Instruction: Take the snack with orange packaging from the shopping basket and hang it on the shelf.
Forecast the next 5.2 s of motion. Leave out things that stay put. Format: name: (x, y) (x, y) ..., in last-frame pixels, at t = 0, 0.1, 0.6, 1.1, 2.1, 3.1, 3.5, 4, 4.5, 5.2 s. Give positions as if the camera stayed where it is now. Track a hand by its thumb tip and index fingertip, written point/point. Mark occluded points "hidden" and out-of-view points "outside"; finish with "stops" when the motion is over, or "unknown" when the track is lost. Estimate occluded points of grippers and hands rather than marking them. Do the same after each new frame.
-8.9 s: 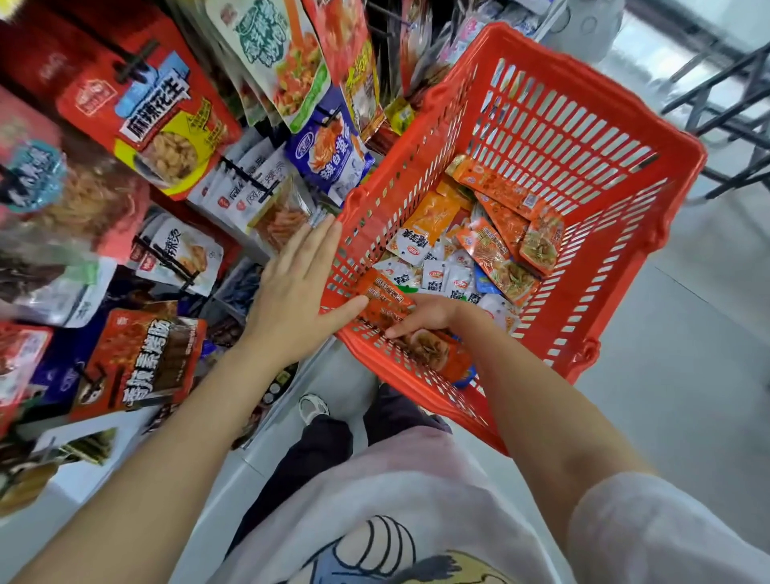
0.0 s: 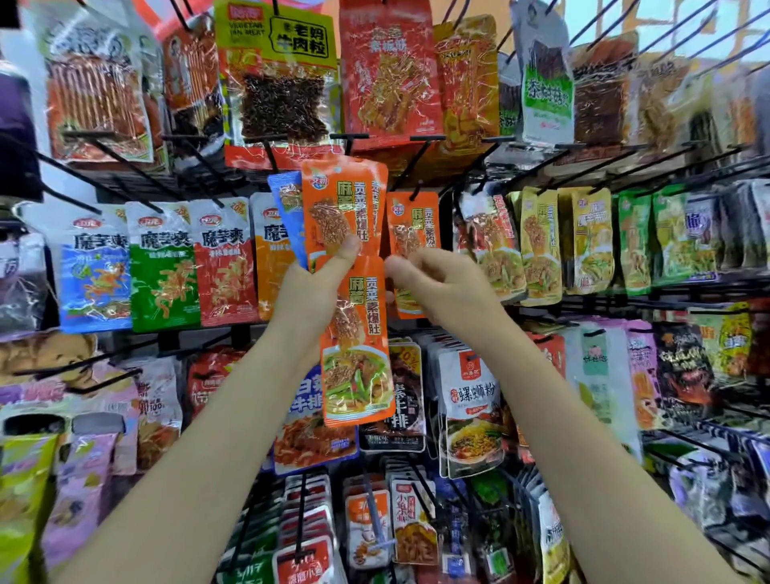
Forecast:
orange snack packet: (355, 343) (368, 345) (406, 329) (434, 250) (415, 250) (402, 257) hidden hidden hidden hidden
orange snack packet: (338, 229) (336, 227) (312, 254) (337, 255) (330, 264) (346, 288) (420, 248) (417, 251) hidden hidden
orange snack packet: hidden hidden (327, 173) (332, 167) (330, 175) (330, 206) (325, 234) (367, 246) (406, 257) (425, 245)
blue and white konjac snack packet: (289, 214) (287, 219) (252, 223) (279, 216) (275, 221) (277, 227) (268, 220) (288, 233) (308, 246) (319, 262)
left hand: (366, 223)/(354, 248) (363, 219)/(360, 247) (326, 231)/(343, 246) (347, 236)/(362, 243) (339, 243)/(353, 242) (355, 258)/(353, 252) (320, 239)/(339, 253) unknown
right hand: (379, 273)/(402, 291) (353, 316)/(390, 298) (398, 292)/(427, 315) (426, 187)/(418, 213) (418, 207)/(444, 177) (356, 243)/(359, 243) (414, 201)/(410, 214) (421, 206)/(443, 194) (406, 220)/(409, 225) (420, 208)/(441, 190)

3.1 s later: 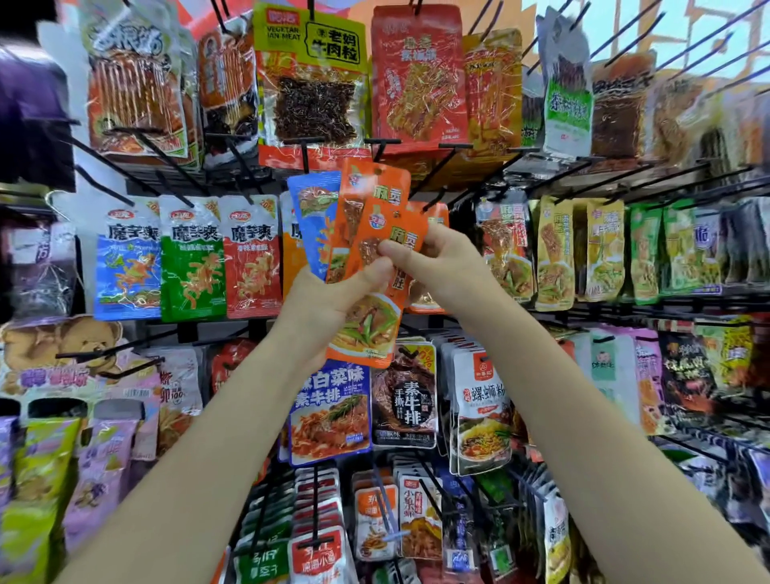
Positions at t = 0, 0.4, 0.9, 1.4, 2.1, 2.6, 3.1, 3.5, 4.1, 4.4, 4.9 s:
orange snack packet: (375, 287) (444, 251) (439, 253) hidden hidden hidden hidden hidden hidden hidden hidden
orange snack packet: (363, 207) (354, 234) (393, 247) (429, 259) (448, 248) (437, 259) stops
blue and white konjac snack packet: (314, 225) (304, 218) (323, 232) (342, 245) (351, 261) (398, 273) (214, 260) (56, 260) (43, 237) (46, 237) (38, 236)
left hand: (388, 258)/(382, 252) (352, 238)/(367, 252) unknown
right hand: (386, 243)/(389, 243) (440, 206)/(436, 218) (446, 210)/(467, 200) (432, 223)/(434, 228) (446, 212)/(467, 196) (438, 216)/(438, 210) (250, 225)/(258, 243) (90, 188)/(110, 212) (107, 165)/(105, 188) (103, 161)/(103, 184) (97, 152)/(103, 187)

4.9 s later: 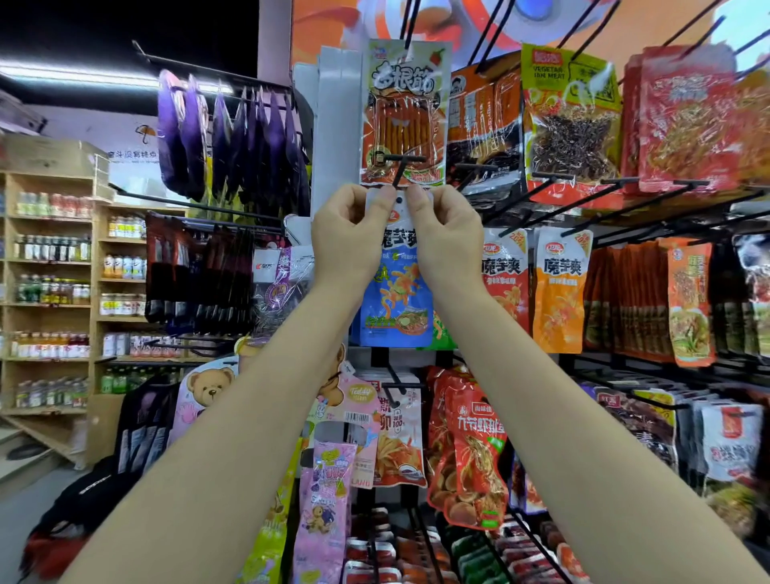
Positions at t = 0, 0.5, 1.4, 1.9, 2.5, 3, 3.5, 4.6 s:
blue and white konjac snack packet: (397, 269) (395, 272) (384, 284) (384, 284) hidden hidden hidden hidden
left hand: (389, 188)/(384, 214) (386, 195)/(383, 219) (386, 294)/(372, 241) (476, 326)/(470, 279) outside outside outside outside
right hand: (414, 187)/(423, 221) (411, 193)/(421, 224) (400, 312)/(398, 242) (517, 336)/(508, 307) outside outside outside outside

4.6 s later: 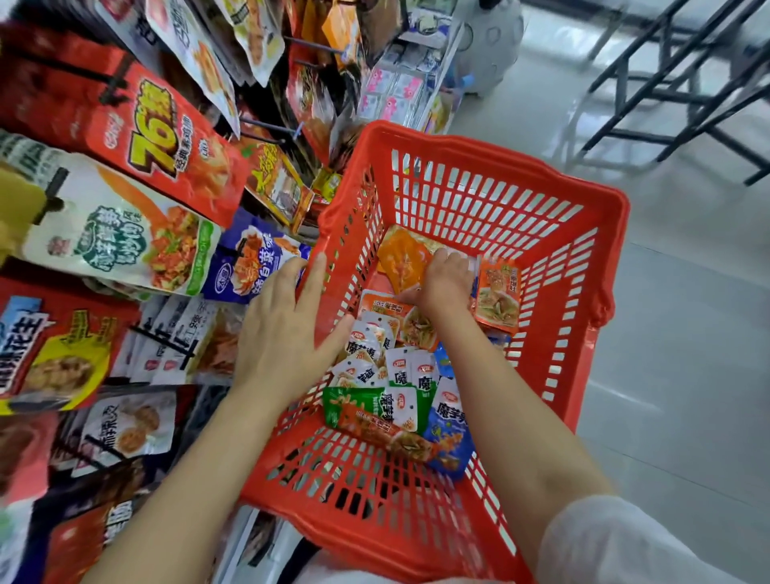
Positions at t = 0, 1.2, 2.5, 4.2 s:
orange and white konjac snack packet: hidden (392, 327) (357, 312) hidden
left hand: (346, 310)/(313, 255) (318, 375)/(285, 310) (284, 382)/(288, 358) unknown
right hand: (395, 294)/(442, 256) (373, 350)/(392, 297) (329, 341)/(363, 269) unknown

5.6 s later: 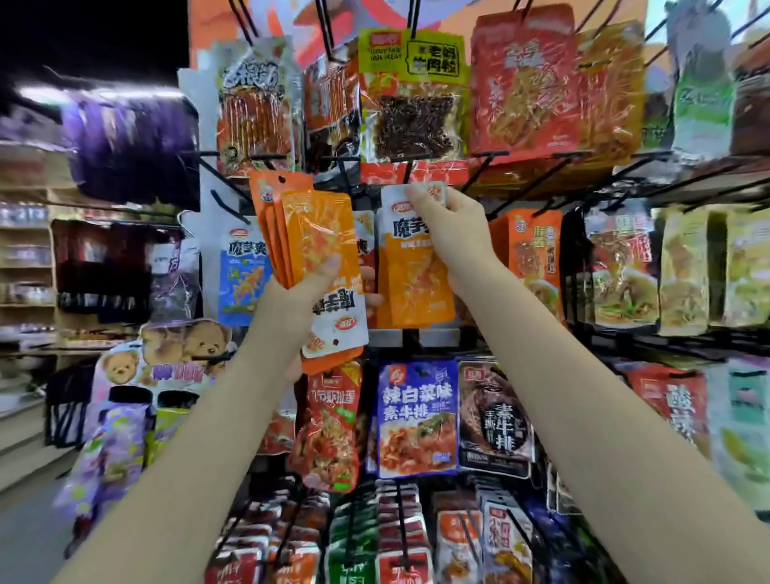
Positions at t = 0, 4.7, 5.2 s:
orange snack packet: (286, 259) (383, 287) (461, 306)
right hand: (405, 179)/(414, 222) (383, 253)/(389, 253) (463, 263)/(476, 284)

